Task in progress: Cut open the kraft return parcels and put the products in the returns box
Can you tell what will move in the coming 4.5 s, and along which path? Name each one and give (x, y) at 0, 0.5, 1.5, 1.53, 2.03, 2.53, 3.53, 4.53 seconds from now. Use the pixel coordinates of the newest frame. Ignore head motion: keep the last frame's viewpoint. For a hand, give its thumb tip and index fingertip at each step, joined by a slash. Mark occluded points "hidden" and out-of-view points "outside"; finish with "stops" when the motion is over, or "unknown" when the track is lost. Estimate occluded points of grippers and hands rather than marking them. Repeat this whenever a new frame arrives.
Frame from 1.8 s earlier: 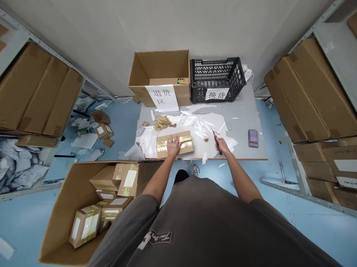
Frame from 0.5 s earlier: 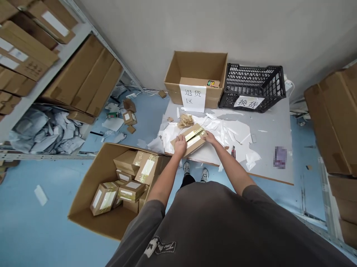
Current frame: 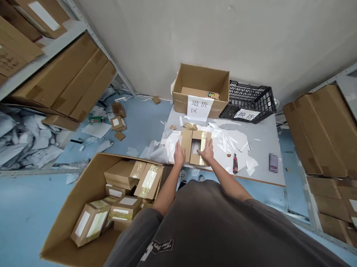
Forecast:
taped kraft parcel: (195, 147) (202, 149) (199, 148) (199, 148) (201, 152) (198, 151) (182, 148) (180, 147)
pink and white book: hidden hidden hidden hidden hidden hidden (193, 138) (213, 151)
white foam wrapping sheet: (196, 148) (196, 148) (196, 148) (196, 148) (196, 152) (193, 149) (179, 135) (224, 146)
left hand: (184, 149)/(181, 140) (199, 156)/(198, 160) (198, 170)/(196, 169) (198, 170)/(196, 169) (198, 171)/(196, 169) (194, 170)/(192, 170) (177, 162)/(178, 160) unknown
right hand: (199, 149)/(207, 139) (218, 152)/(223, 148) (203, 140)/(200, 128) (202, 140)/(200, 129) (199, 151)/(198, 141) unknown

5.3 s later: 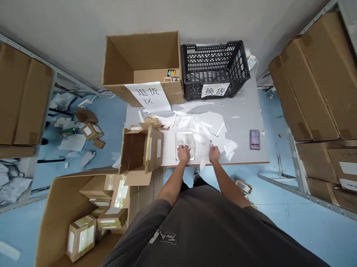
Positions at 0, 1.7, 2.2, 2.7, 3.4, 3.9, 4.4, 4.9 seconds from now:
pink and white book: (185, 145) (190, 145) (184, 134) (184, 126) (185, 129) (178, 125) (180, 131) (173, 122)
white foam wrapping sheet: (200, 147) (187, 152) stops
left hand: (189, 149)/(188, 147) (185, 151)/(183, 149) (176, 151)/(172, 142) (191, 152)/(179, 130) (170, 151)/(165, 133) (182, 153)/(170, 130) (166, 158)/(165, 132) (172, 146)/(167, 131)
right hand: (212, 148)/(211, 148) (190, 148)/(192, 147) (190, 151)/(191, 141) (182, 157)/(182, 143) (191, 157)/(195, 143) (178, 164)/(177, 149) (188, 154)/(186, 142) (169, 160)/(167, 146)

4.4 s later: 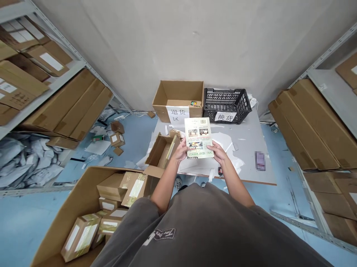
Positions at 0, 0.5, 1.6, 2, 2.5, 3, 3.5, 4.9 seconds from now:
pink and white book: (199, 138) (195, 131) (191, 115) (193, 101) (193, 105) stops
white foam wrapping sheet: (199, 165) (199, 165) (199, 165) (199, 165) (199, 165) (199, 165) (202, 162) (159, 149)
left hand: (191, 148)/(190, 134) (197, 140)/(194, 132) (177, 118)/(177, 107) (185, 99)/(182, 93) (182, 95)/(178, 93) (177, 107)/(176, 101) (190, 161)/(187, 154) (155, 172)/(157, 162)
right hand: (207, 147)/(205, 141) (192, 151)/(193, 141) (188, 116)/(193, 113) (194, 96)/(196, 96) (200, 96)/(202, 95) (203, 113)/(207, 110) (219, 162)/(224, 160) (158, 156)/(160, 153)

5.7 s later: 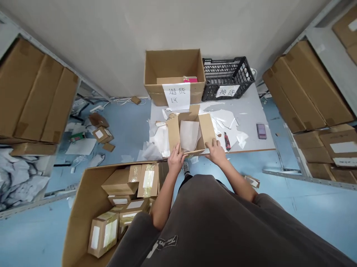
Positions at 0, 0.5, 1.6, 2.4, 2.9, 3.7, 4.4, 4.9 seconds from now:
taped kraft parcel: (191, 134) (265, 150) (293, 199) stops
taped kraft parcel: (148, 180) (148, 180) (148, 180) (148, 180) (149, 180) (154, 176) (143, 197) (160, 169)
white foam wrapping sheet: (189, 135) (295, 160) hidden hidden hidden hidden hidden hidden
left hand: (187, 154)/(186, 154) (278, 175)/(274, 173) (221, 164)/(218, 153) (152, 212)/(133, 208) (164, 187)/(147, 183) (165, 186)/(149, 180) (154, 212)/(135, 202) (160, 188)/(152, 166)
right hand: (206, 156)/(206, 144) (289, 187)/(290, 184) (254, 158)/(255, 144) (158, 196)/(136, 190) (161, 180)/(140, 177) (168, 172)/(150, 173) (159, 184)/(136, 192) (181, 169)/(160, 159)

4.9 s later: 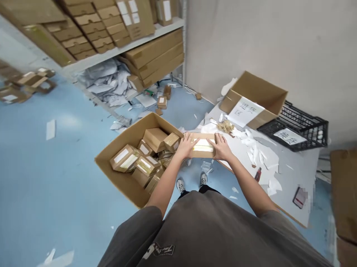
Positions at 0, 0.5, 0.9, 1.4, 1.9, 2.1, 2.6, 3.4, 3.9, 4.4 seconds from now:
taped kraft parcel: (202, 145) (239, 151) (235, 148) (238, 148) (240, 145) (242, 152) (242, 153) (238, 146) (245, 147) (240, 145)
left hand: (190, 158)/(200, 138) (227, 153)/(238, 144) (230, 144)/(239, 140) (232, 144)/(238, 132) (233, 153)/(236, 148) (240, 139)/(240, 134) (242, 151)/(242, 140) (237, 146)/(231, 137) (243, 140)/(242, 135) (238, 144)/(235, 133)
right hand: (214, 159)/(207, 138) (242, 165)/(247, 149) (230, 161)/(241, 153) (236, 168)/(242, 154) (240, 158)/(244, 151) (252, 146)/(257, 141) (248, 159)/(253, 151) (245, 148)/(247, 144) (254, 151)/(257, 143) (247, 149)/(252, 144)

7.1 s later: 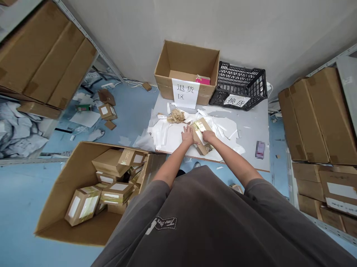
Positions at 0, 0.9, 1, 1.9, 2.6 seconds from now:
taped kraft parcel: (202, 136) (203, 140) (201, 140) (194, 137) (193, 142)
red utility knife: hidden (225, 140) (223, 138) (216, 146) (229, 157)
left hand: (200, 144)/(192, 127) (200, 149)/(189, 133) (200, 149)/(190, 135) (197, 153)/(202, 140) (204, 150)/(204, 138)

